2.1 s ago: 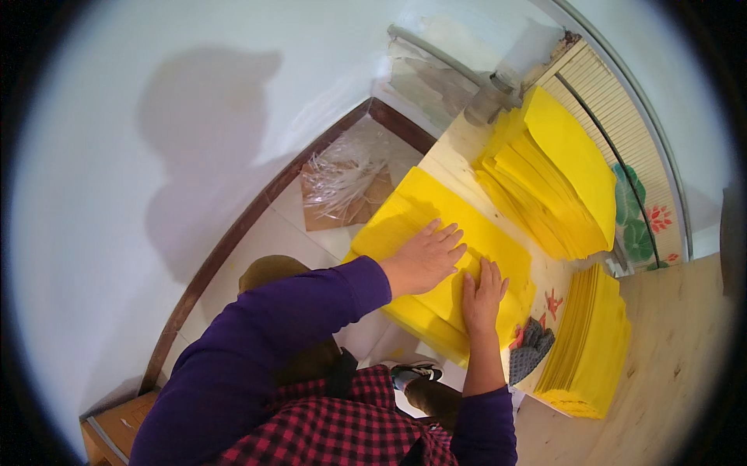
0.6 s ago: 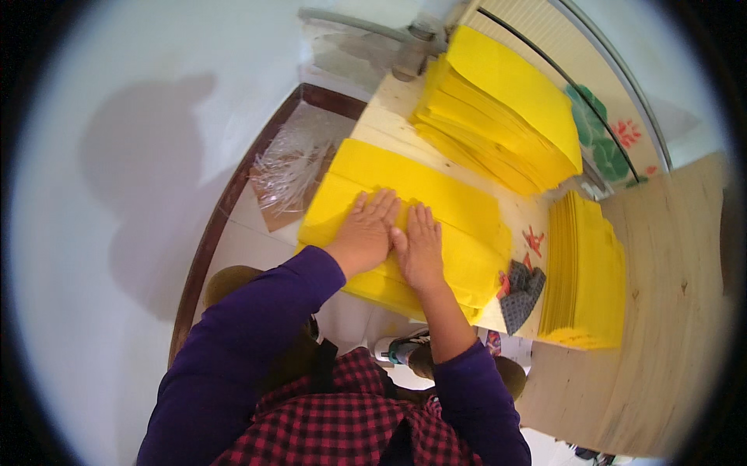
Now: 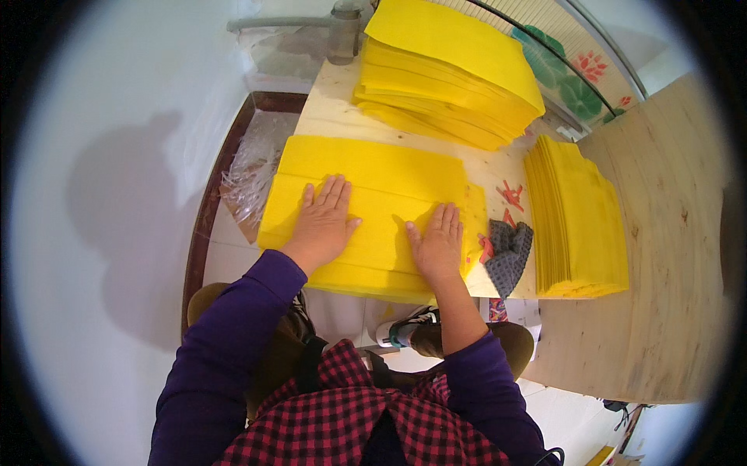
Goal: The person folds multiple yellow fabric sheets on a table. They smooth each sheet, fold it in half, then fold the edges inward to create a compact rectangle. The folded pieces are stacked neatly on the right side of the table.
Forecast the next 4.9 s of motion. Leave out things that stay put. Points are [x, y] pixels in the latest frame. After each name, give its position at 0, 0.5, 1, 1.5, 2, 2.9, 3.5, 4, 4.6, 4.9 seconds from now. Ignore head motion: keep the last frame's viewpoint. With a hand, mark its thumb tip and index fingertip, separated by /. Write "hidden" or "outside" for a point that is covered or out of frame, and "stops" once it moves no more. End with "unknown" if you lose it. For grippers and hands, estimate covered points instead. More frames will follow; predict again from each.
folded yellow fabric bundle: [368, 227] [368, 227] [368, 227] [368, 227] [368, 227] [350, 216] [349, 192] [454, 84] [448, 114] [453, 161]
left hand: [355, 219]/[345, 184] [353, 211]/[338, 181] [399, 216]/[385, 185] [293, 187]/[273, 159] [356, 208]/[342, 178] [262, 165]/[245, 145] [212, 156]/[211, 134] [419, 171]/[403, 107] [417, 166]/[419, 146] [424, 163]/[436, 134]

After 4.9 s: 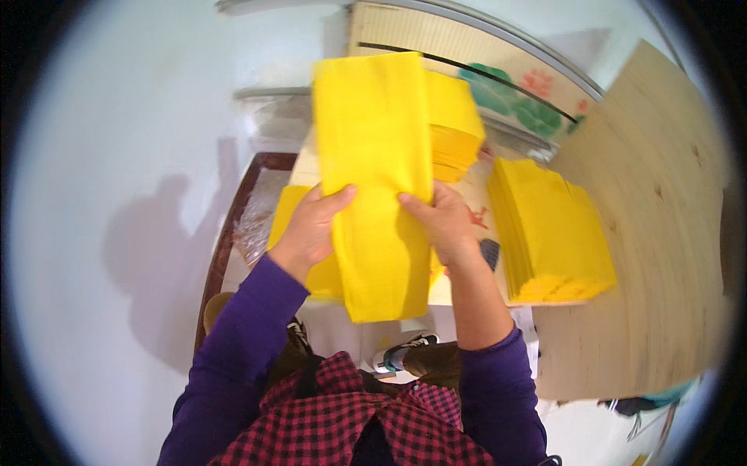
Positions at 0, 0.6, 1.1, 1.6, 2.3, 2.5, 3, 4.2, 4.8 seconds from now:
folded yellow fabric bundle: [376, 184] [461, 222] [527, 228] [592, 232] [590, 225] [576, 228] [572, 230] [568, 235] [567, 221]
left hand: [352, 187]/[365, 169] [436, 213]/[444, 202] [514, 225]/[516, 214] [585, 204]/[587, 197] [580, 181]/[582, 179] [564, 184]/[565, 183] [559, 186]/[559, 186] [563, 184]/[555, 179] [519, 172]/[514, 158]
right hand: [399, 194]/[395, 185] [472, 317]/[469, 313] [523, 324]/[523, 313] [598, 291]/[597, 285] [612, 260]/[611, 258] [597, 259]/[598, 261] [593, 266]/[598, 268] [595, 273]/[599, 270] [591, 275]/[597, 279]

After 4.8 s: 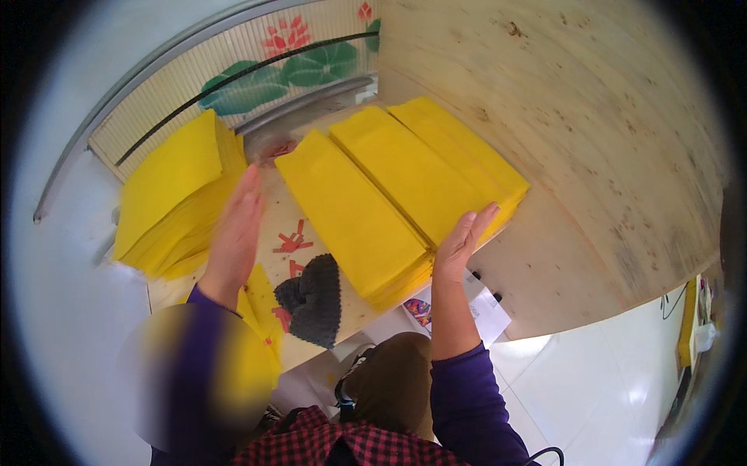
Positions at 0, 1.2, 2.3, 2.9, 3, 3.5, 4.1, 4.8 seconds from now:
left hand: [247, 195]/[252, 171] [195, 412]/[184, 398] [185, 395]/[175, 383] [180, 380]/[171, 372] [177, 377]/[170, 370] [172, 361]/[172, 357] stops
right hand: [472, 214]/[494, 204] [300, 346]/[298, 340] [290, 322]/[294, 320] [289, 312]/[289, 302] [283, 310]/[284, 298] [288, 304]/[287, 295] [285, 305]/[284, 295] [283, 306]/[282, 298]

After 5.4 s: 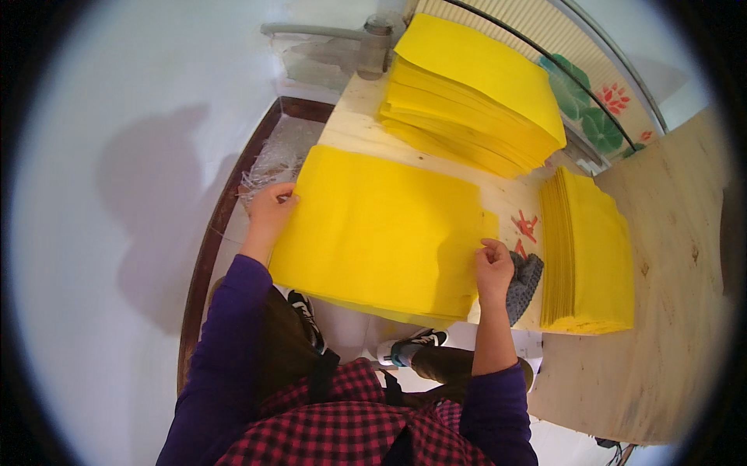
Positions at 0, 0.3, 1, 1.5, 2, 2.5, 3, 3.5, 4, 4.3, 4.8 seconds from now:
left hand: [295, 196]/[294, 187] [297, 195]/[296, 185] [307, 200]/[296, 190] [304, 189]/[294, 181] [292, 181]/[288, 177] [311, 208]/[313, 199] [310, 200]/[316, 189] [311, 202]/[316, 193] stops
right hand: [479, 251]/[482, 243] [479, 253]/[483, 245] [476, 243]/[481, 229] [475, 246]/[479, 235] [481, 250]/[485, 241] [450, 234]/[451, 226] [453, 234]/[453, 223] [453, 235]/[455, 224] [456, 228]/[458, 217] [446, 237]/[449, 225] [449, 234]/[454, 219]

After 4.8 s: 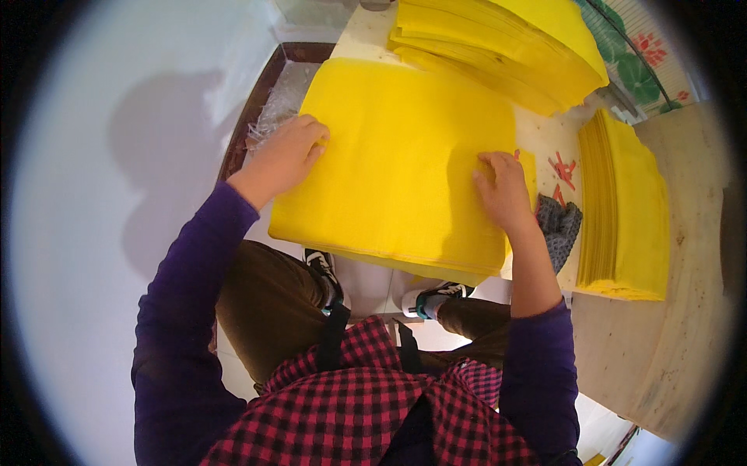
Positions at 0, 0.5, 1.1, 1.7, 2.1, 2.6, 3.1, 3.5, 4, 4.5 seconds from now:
left hand: [319, 149]/[321, 140] [324, 142]/[328, 132] [315, 163]/[320, 153] [300, 195]/[303, 173] [298, 195]/[302, 182] [297, 190]/[300, 183] [285, 189]/[289, 179] [286, 188]/[290, 180] [275, 188]/[284, 173] [280, 185]/[282, 178]
right hand: [479, 174]/[485, 158] [477, 161]/[485, 147] [479, 172]/[488, 156] [495, 220]/[501, 199] [497, 250]/[502, 232] [500, 247]/[503, 233] [503, 229]/[503, 213] [503, 222]/[502, 212] [506, 218]/[506, 211] [508, 218]/[508, 212]

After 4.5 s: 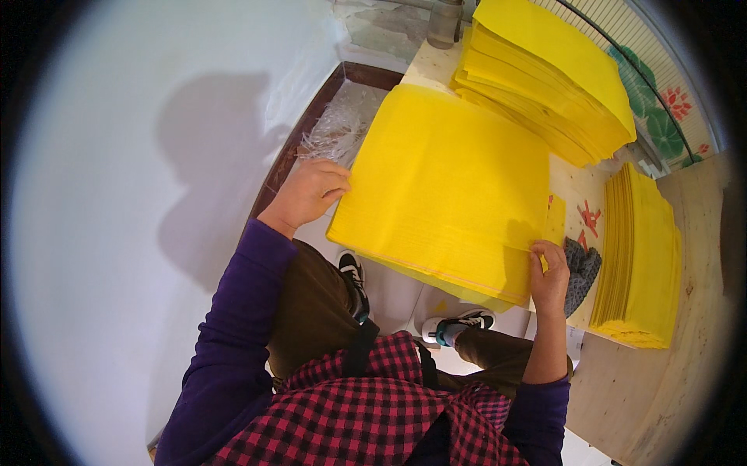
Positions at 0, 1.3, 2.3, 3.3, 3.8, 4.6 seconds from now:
flat yellow fabric sheets: [447, 191] [454, 192] [501, 211] [519, 210] [516, 207] [506, 203]
left hand: [341, 194]/[344, 187] [323, 196]/[338, 191] [499, 261]/[509, 233] [505, 272]/[506, 235] stops
right hand: [536, 255]/[538, 249] [540, 275]/[539, 255] [510, 304]/[526, 283] [497, 305]/[512, 277] [482, 311]/[506, 274] [535, 240]/[542, 224]

